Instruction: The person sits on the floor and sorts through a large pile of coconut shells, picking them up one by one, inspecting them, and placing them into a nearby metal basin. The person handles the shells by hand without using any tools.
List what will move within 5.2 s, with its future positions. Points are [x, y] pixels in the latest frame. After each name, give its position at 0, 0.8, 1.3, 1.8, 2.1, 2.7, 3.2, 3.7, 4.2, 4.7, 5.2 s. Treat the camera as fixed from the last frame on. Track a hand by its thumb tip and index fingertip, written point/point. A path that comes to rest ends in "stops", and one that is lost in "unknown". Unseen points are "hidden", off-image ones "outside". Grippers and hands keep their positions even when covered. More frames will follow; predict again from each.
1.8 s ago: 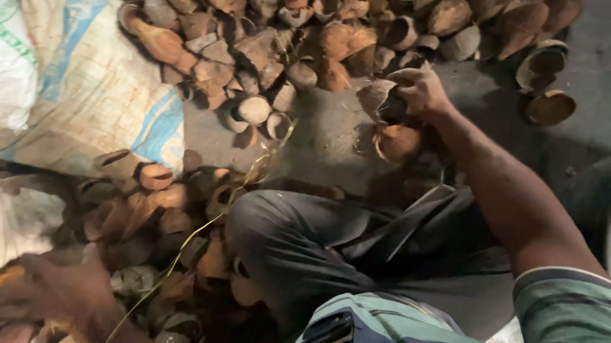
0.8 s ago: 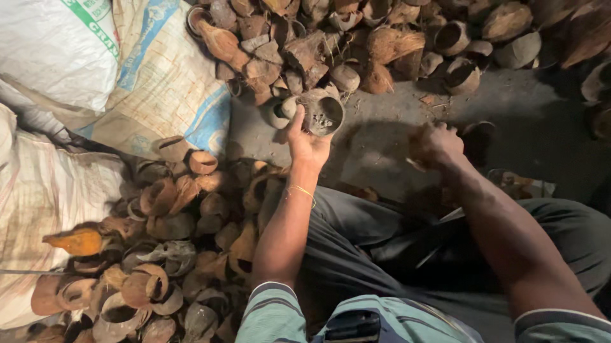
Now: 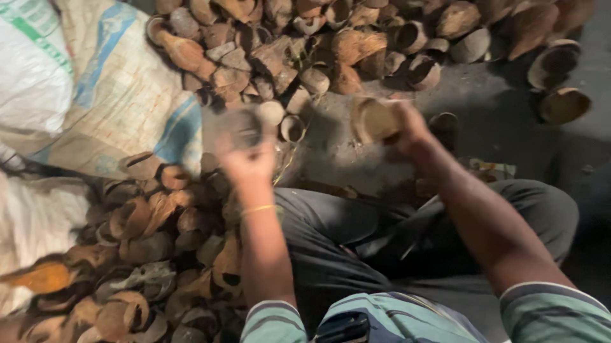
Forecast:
brown bowl-shaped shell: [565, 105] [565, 105] [559, 86] [354, 128] [323, 130] [312, 133] [133, 223] stops
small gray shell cup: [443, 129] [470, 106] [420, 102] [351, 97] [307, 98] [255, 106] hidden hidden hidden hidden hidden
pale round half shell: [270, 113] [270, 113] [270, 113] [270, 113] [270, 113] [270, 113] [270, 113] [264, 107] [334, 117] [343, 124] [364, 122]
gray domed shell: [314, 80] [314, 80] [314, 80] [314, 80] [314, 80] [314, 80] [314, 80] [314, 80] [314, 80] [300, 73] [272, 100]
left hand: [220, 137]/[226, 126] [362, 189]/[360, 185] [353, 154]/[349, 151] [338, 114]/[338, 102] [312, 106]/[320, 105] [270, 118]/[268, 113] [179, 201]/[190, 188] [273, 118]/[259, 104] [305, 96]/[306, 104] [311, 83]/[304, 65] [285, 111]/[269, 88]
right hand: [390, 102]/[377, 105] [490, 100]/[494, 96] [528, 101]/[533, 99] [362, 104]/[362, 98] [348, 121]/[345, 107] [326, 137]/[320, 120] [271, 191]/[254, 177] [369, 178]/[354, 162] [345, 125]/[346, 96] [351, 141]/[351, 106] [364, 134]/[374, 114]

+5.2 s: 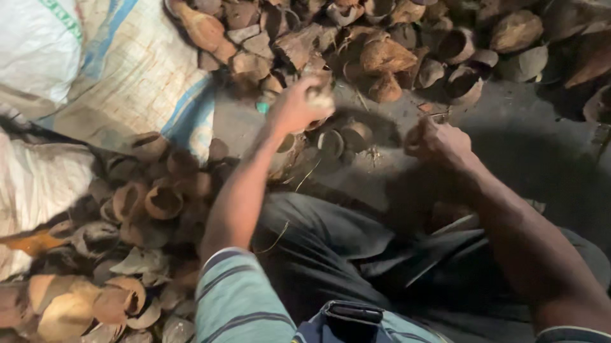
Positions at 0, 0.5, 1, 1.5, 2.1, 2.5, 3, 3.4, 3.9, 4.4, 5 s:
pale round half shell: [418, 141] [369, 137] [394, 103] [116, 230] stops
gray domed shell: [318, 100] [187, 257] stops
orange-brown fibrous half shell: hidden hidden hidden hidden [314, 121] [350, 118] [392, 118] [342, 113] [340, 126] [358, 134] [369, 125]
small tan shell cup: [285, 143] [285, 143] [285, 143] [285, 143] [285, 143] [285, 143] [285, 143] [285, 143] [285, 143] [285, 143] [261, 113]
broad brown husk piece: [386, 55] [386, 55] [386, 55] [386, 55] [389, 63] [410, 116] [416, 131] [172, 139] hidden hidden hidden
left hand: [329, 113]/[316, 87] [275, 123]/[259, 111] [324, 110]/[321, 108] [260, 96]/[242, 80] [310, 132]/[306, 125] [351, 132]/[345, 117] [366, 115]/[367, 109] [190, 126]/[194, 96] [218, 107]/[222, 107] [257, 108]/[252, 105] [252, 127]/[248, 126]
right hand: [404, 150]/[418, 131] [374, 129]/[377, 112] [408, 114]/[419, 99] [324, 171]/[317, 147] [378, 103]/[380, 85] [425, 112]/[422, 107] [417, 105]/[403, 101] [398, 105]/[400, 98] [356, 121]/[359, 115] [367, 123]/[371, 119] [367, 122]/[382, 111]

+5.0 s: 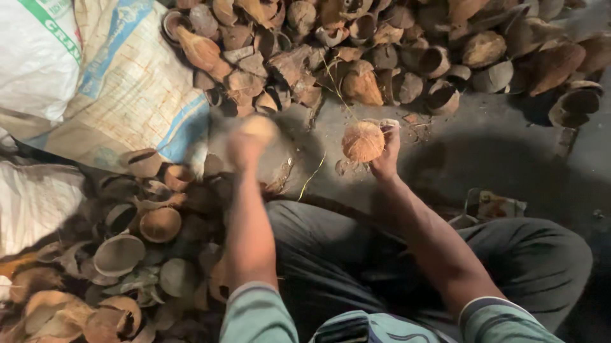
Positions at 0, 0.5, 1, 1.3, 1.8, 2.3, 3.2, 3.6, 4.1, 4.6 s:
orange-brown fibrous half shell: [363, 141] [377, 143] [346, 141] [338, 134] [342, 137] [340, 137] [302, 142] [299, 142] [310, 134] [282, 131]
left hand: [247, 141]/[244, 140] [347, 132]/[351, 128] [346, 142]/[342, 117] [335, 136]/[329, 112] [339, 141]/[334, 116] [339, 139]/[331, 118] [310, 135]/[295, 126] [330, 151]/[320, 136] [341, 147]/[334, 131] [310, 135]/[304, 120]
right hand: [361, 137]/[375, 127] [373, 143]/[393, 120] [392, 148]/[388, 127] [399, 148]/[398, 143] [381, 138]/[383, 126] [391, 128]/[389, 133] [516, 118]/[502, 114] outside outside [552, 339]/[560, 332]

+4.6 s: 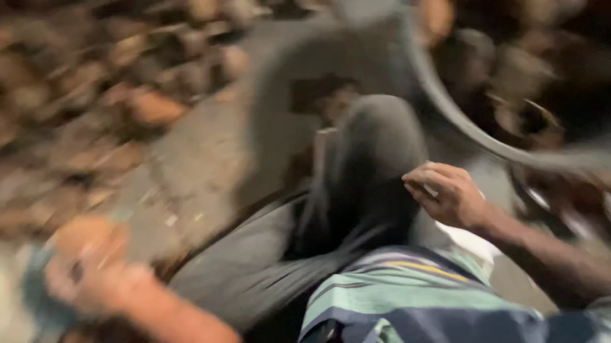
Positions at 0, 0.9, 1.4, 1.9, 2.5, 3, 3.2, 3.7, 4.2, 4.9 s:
orange-brown fibrous half shell: [88, 248] outside stops
long pointed orange husk: outside outside outside outside [141, 112] hidden hidden hidden hidden hidden
left hand: [100, 237]/[76, 233] [8, 334]/outside outside [59, 142]/[50, 140] outside [28, 206]/[34, 219] [79, 203]/[78, 209] [115, 166]/[103, 175] [151, 161]/[152, 159] [185, 191]/[138, 171]
right hand: [412, 188]/[410, 179] [247, 152]/[232, 144] [248, 151]/[224, 118] [257, 142]/[234, 113] [255, 150]/[227, 117] [250, 152]/[217, 120] [252, 150]/[222, 122] [241, 139]/[219, 120] [242, 119]/[239, 103] [209, 136]/[194, 129]

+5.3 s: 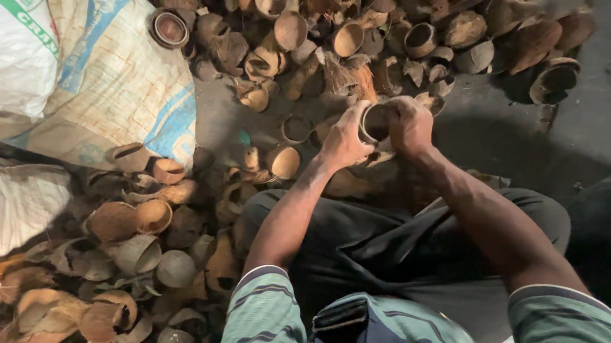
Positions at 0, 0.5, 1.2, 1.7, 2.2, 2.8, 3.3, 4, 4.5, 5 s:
shell with yellowish interior: hidden hidden hidden hidden hidden hidden [307, 98] [273, 93] stops
smooth gray half shell: [378, 122] [391, 100] [276, 222] [195, 309] stops
left hand: [374, 139]/[365, 98] [371, 130]/[354, 90] [314, 113]/[303, 102] [315, 121]/[311, 113] [339, 128]/[329, 113] [338, 113]/[341, 115] [281, 87]/[316, 91] [252, 89]/[270, 88] [249, 88]/[266, 89] [259, 86]/[273, 93]
right hand: [390, 106]/[390, 103] [401, 99]/[402, 96] [351, 158]/[355, 150] [363, 149]/[359, 137] [363, 90]/[361, 76] [356, 131]/[364, 108] [357, 126]/[362, 106] [396, 77]/[379, 76] [346, 101]/[364, 81] [371, 91]/[368, 80]

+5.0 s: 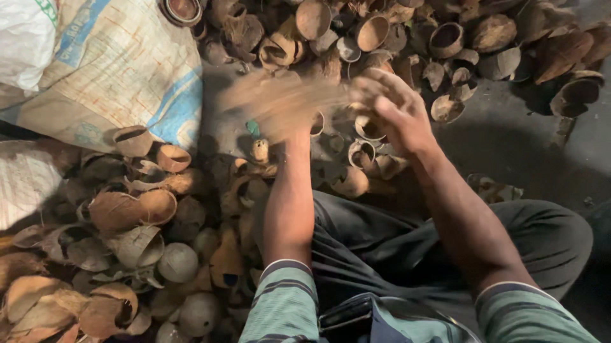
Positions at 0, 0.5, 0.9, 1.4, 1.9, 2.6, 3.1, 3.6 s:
shell with yellowish interior: [284, 88] [288, 91] [291, 80] [272, 82] [221, 90] [218, 102] [224, 101] [246, 90]
left hand: [273, 80]/[286, 88] [272, 79]/[286, 79] [273, 73]/[288, 79] [251, 75]/[268, 80] [192, 84]/[216, 75] [193, 99]/[211, 92] [203, 103]/[221, 97] [227, 86]/[243, 90]
right hand: [394, 98]/[390, 84] [378, 115]/[380, 97] [360, 160]/[359, 133] [353, 146]/[351, 126] [332, 117]/[340, 85] [293, 140]/[295, 117] [319, 123]/[320, 121] [416, 103]/[435, 96]

